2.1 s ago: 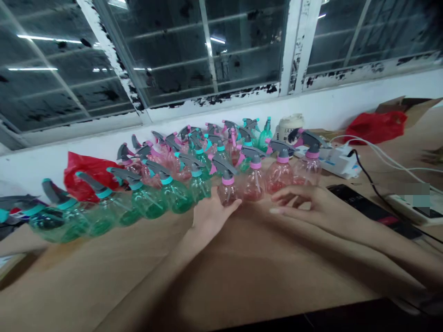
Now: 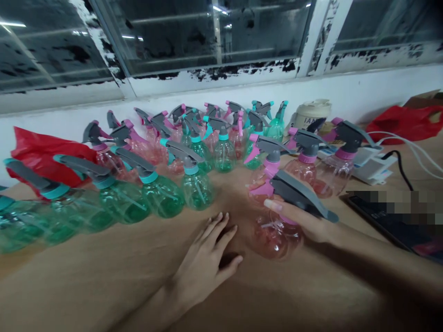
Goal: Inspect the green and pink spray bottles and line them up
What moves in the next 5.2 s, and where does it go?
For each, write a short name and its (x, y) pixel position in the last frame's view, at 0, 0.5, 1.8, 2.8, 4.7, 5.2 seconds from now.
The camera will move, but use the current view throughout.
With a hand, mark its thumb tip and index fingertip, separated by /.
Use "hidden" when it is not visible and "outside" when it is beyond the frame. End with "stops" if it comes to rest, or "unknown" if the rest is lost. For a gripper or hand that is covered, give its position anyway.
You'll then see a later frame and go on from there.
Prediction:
right hand: (265, 204)/(255, 190) (262, 203)/(256, 192) (266, 204)/(263, 198) (267, 203)/(258, 196) (267, 205)/(260, 200) unknown

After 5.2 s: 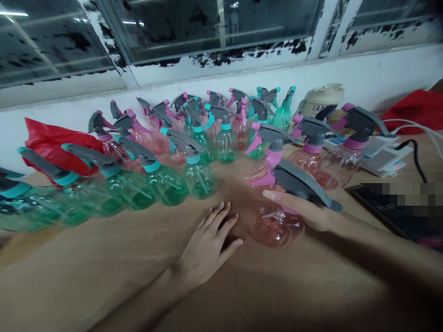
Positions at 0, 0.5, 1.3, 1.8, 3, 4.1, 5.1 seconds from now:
pink spray bottle with grey trigger head: (282, 213) (283, 213) (285, 212) (282, 213) (232, 172) (231, 165) (231, 165)
pink spray bottle with grey trigger head: (269, 164) (269, 164) (269, 164) (269, 164) (269, 164) (267, 165) (293, 220)
left hand: (240, 241)/(238, 217) (240, 241)/(239, 216) (240, 240)/(239, 216) (241, 243)/(239, 216) (223, 249)/(223, 226) (248, 227)/(251, 214) (289, 264)/(275, 202)

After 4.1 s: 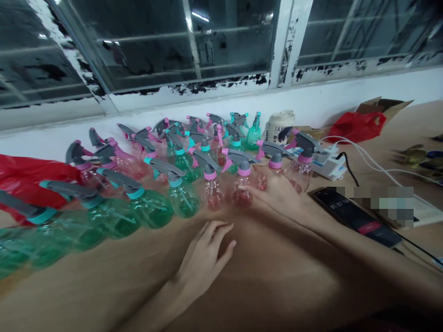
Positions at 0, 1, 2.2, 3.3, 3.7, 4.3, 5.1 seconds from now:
pink spray bottle with grey trigger head: (243, 183) (262, 231) (249, 214) (248, 209) stops
left hand: (231, 241)/(233, 229) (266, 269)/(251, 215) (238, 253)/(233, 226) stops
right hand: (244, 186)/(253, 168) (253, 221)/(249, 209) (240, 197)/(246, 199) (238, 200)/(238, 197) (237, 197)/(244, 202) (239, 193)/(238, 192) (240, 193)/(244, 200)

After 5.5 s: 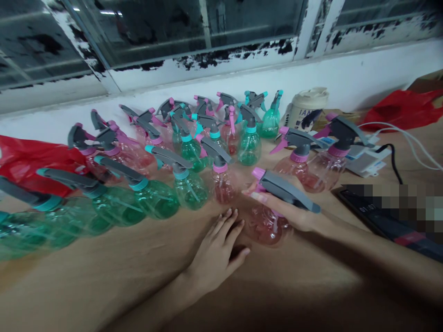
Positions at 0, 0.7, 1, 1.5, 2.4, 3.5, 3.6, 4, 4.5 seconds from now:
pink spray bottle with grey trigger head: (269, 216) (268, 214) (267, 214) (270, 216) (269, 217) (269, 218) (269, 219) (268, 219) (265, 202)
right hand: (254, 196)/(255, 198) (253, 196)/(259, 199) (254, 197)/(248, 191) (256, 194)/(265, 201) (255, 199)/(267, 205) (255, 197)/(270, 205) (255, 196)/(265, 203) (249, 207)/(245, 184) unknown

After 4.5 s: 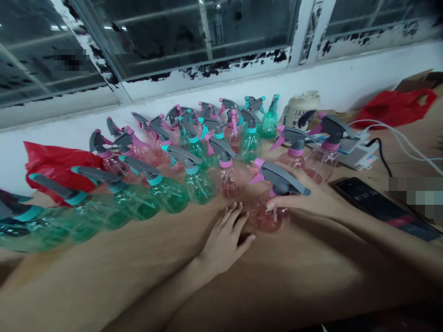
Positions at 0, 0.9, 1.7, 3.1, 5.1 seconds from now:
pink spray bottle with grey trigger head: (266, 189) (263, 174) (257, 165) stops
pink spray bottle with grey trigger head: (293, 162) (293, 162) (291, 162) (286, 223) hidden
left hand: (252, 237)/(248, 215) (251, 234)/(247, 214) (250, 234)/(248, 212) (286, 251)/(270, 209) (252, 251)/(244, 218)

